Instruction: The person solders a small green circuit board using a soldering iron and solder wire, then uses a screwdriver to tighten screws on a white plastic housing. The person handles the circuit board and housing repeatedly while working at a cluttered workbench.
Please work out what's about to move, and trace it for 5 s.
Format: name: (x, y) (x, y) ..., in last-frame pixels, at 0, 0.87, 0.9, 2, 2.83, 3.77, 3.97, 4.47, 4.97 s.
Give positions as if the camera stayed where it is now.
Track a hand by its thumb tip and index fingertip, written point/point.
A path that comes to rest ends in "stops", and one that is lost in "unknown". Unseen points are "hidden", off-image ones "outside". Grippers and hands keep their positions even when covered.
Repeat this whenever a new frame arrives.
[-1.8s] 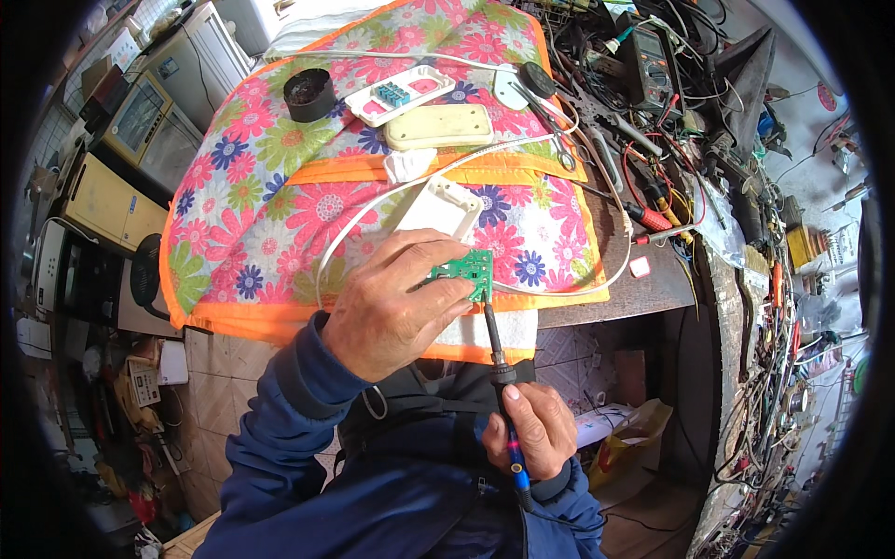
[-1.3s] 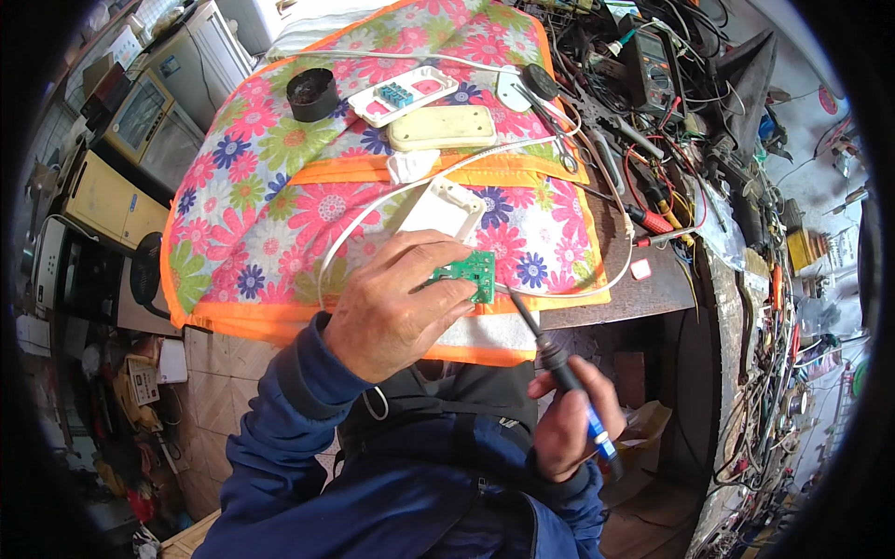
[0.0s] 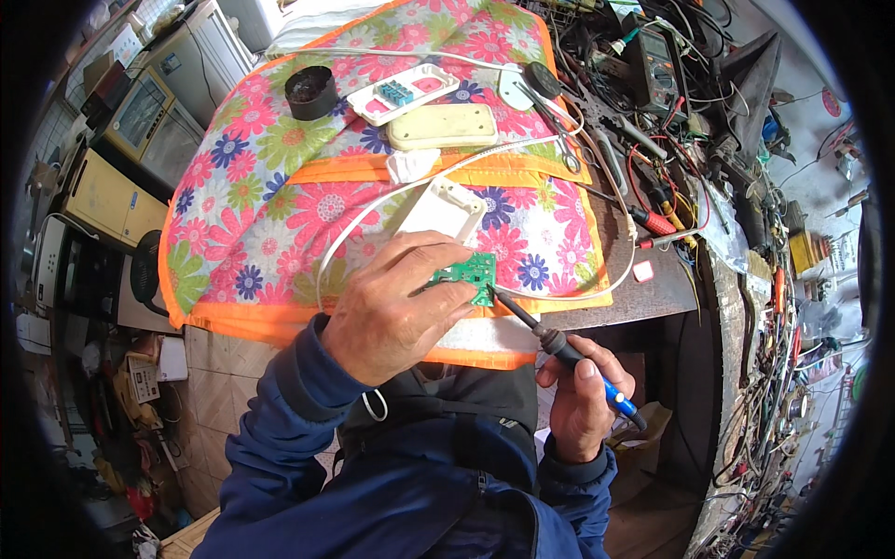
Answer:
blue-handled soldering iron: (571, 358) (620, 291) (617, 288) (531, 293) (783, 484) (805, 399) (828, 399) (804, 370) (605, 192)
small green circuit board: hidden (467, 277) (467, 276) (471, 279) (432, 256) (459, 276) (462, 273) (458, 273) (474, 276)
white spool of solder wire: hidden hidden hidden hidden (820, 430) hidden hidden (747, 320) (499, 212)
right hand: (585, 368)/(571, 335) (619, 321)/(627, 267) (608, 319)/(623, 266) (496, 312)/(503, 285) (772, 462)/(785, 463) (803, 392)/(813, 389) (826, 389)/(833, 389) (758, 346)/(804, 331) (496, 235)/(556, 194)

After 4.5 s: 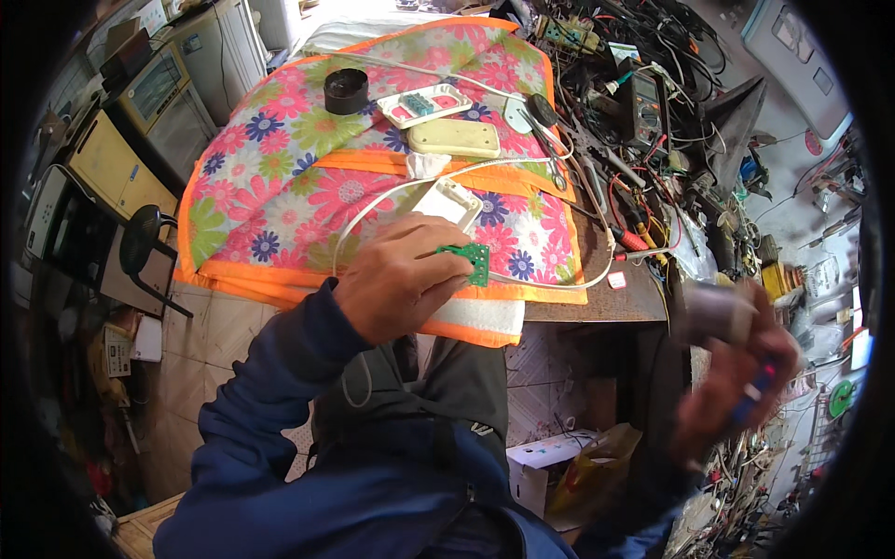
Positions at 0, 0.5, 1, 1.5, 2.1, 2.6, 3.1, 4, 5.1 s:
blue-handled soldering iron: (769, 356) (592, 199) (563, 148) (560, 141) (541, 151) (517, 163) (525, 180) (553, 204) (551, 275)
white spool of solder wire: (713, 316) (503, 207) (474, 173) (435, 115) (420, 143) (394, 159) (392, 175) stops
left hand: (456, 284)/(463, 265) (464, 287)/(472, 253) (463, 215)/(481, 130) (431, 127)/(455, 105) (444, 172)/(422, 118) (424, 169)/(427, 114) (446, 230)/(456, 215) (446, 220)/(462, 204) (451, 254)/(457, 242)
right hand: (723, 336)/(767, 324) (501, 227)/(553, 198) (473, 198)/(519, 154) (467, 186)/(503, 150) (495, 198)/(501, 183) (484, 219)/(485, 202) (484, 232)/(490, 215) (495, 234)/(512, 213) (472, 291)/(510, 273)

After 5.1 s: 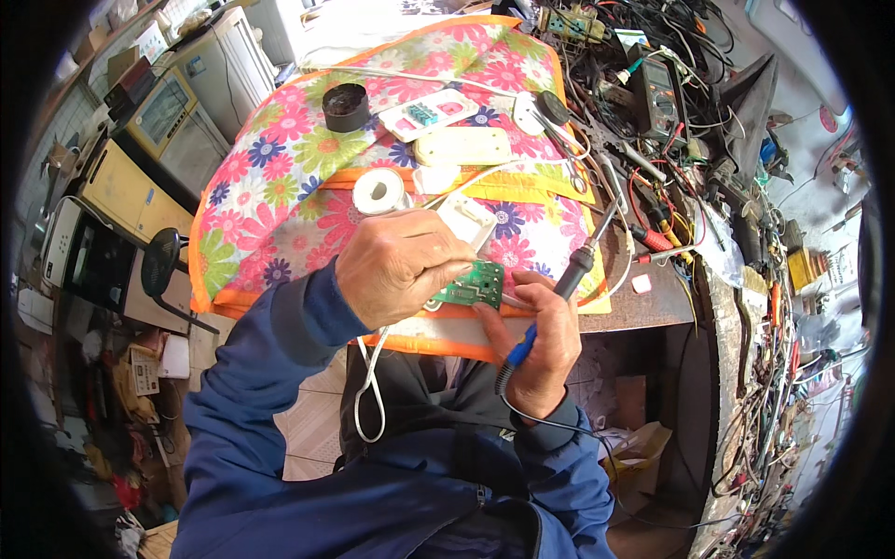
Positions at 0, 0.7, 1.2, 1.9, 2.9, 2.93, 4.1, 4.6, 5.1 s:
blue-handled soldering iron: (566, 284) (571, 276) (585, 237) (597, 260) (590, 384) (587, 383) (569, 370) (569, 367) (577, 359)
left hand: (461, 271)/(466, 259) (466, 267)/(474, 254) (465, 266)/(474, 252) (465, 273)/(470, 267) (445, 310)/(451, 303) stops
right hand: (486, 305)/(523, 286) (493, 303)/(523, 284) (520, 268)/(532, 262) (530, 283)/(550, 272) (586, 401)/(601, 372) (587, 401)/(600, 371) (576, 374)/(572, 354) (575, 368)/(571, 349) (588, 356)/(574, 341)

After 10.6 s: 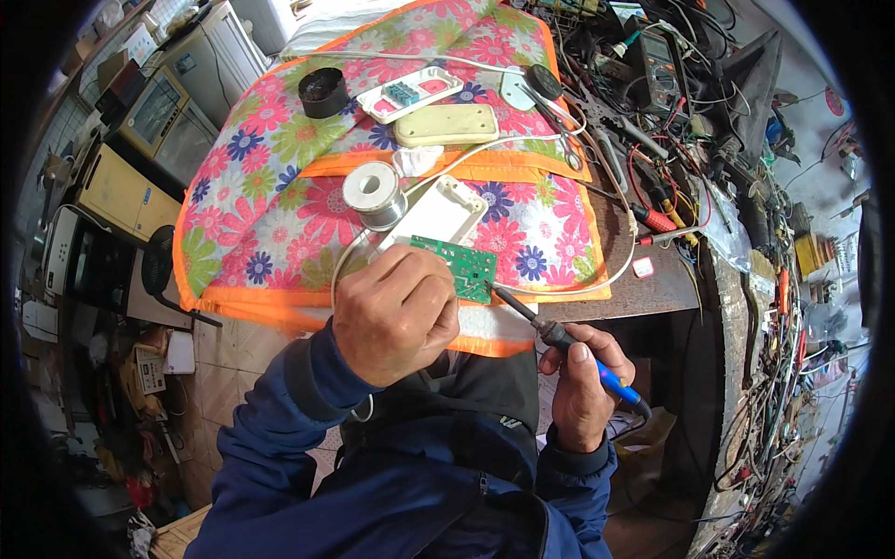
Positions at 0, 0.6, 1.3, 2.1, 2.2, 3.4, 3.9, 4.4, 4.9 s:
right hand: (573, 347)/(568, 325) (572, 351)/(565, 329) (573, 349)/(566, 329) (568, 352)/(565, 330) (568, 352)/(565, 330) (570, 351)/(566, 329) (570, 351)/(565, 329) (564, 354)/(565, 331) (590, 357)/(590, 329)

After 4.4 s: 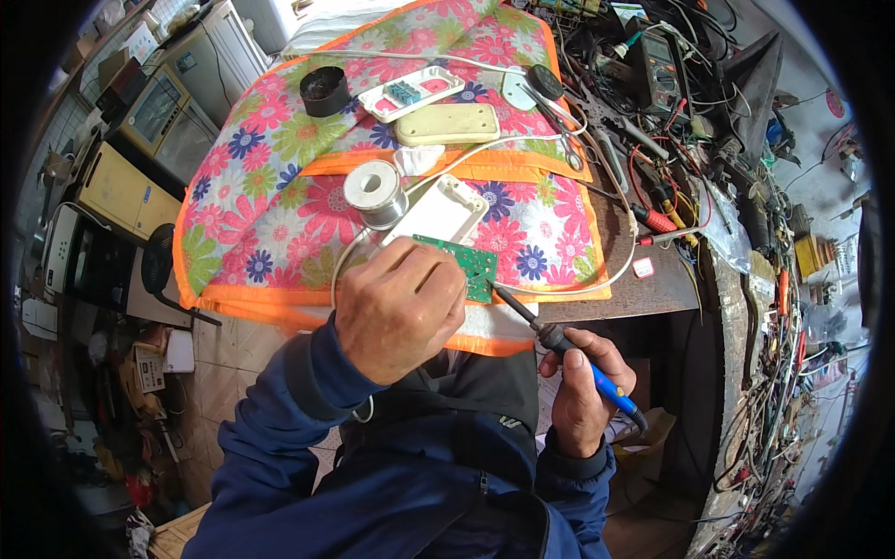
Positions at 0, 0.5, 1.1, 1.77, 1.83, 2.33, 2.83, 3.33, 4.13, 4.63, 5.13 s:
blue-handled soldering iron: (565, 349) (585, 347) (568, 338) (564, 340) (564, 340) (564, 340) (565, 341) (564, 340) (564, 339) (574, 337) (568, 333)
right hand: (564, 354)/(565, 331) (590, 357)/(590, 329) (569, 341)/(569, 318) (569, 343)/(565, 319) (569, 343)/(565, 319) (568, 343)/(566, 321) (567, 343)/(566, 319) (568, 343)/(566, 319) (569, 343)/(567, 319) (575, 343)/(578, 317) (573, 337)/(571, 311)

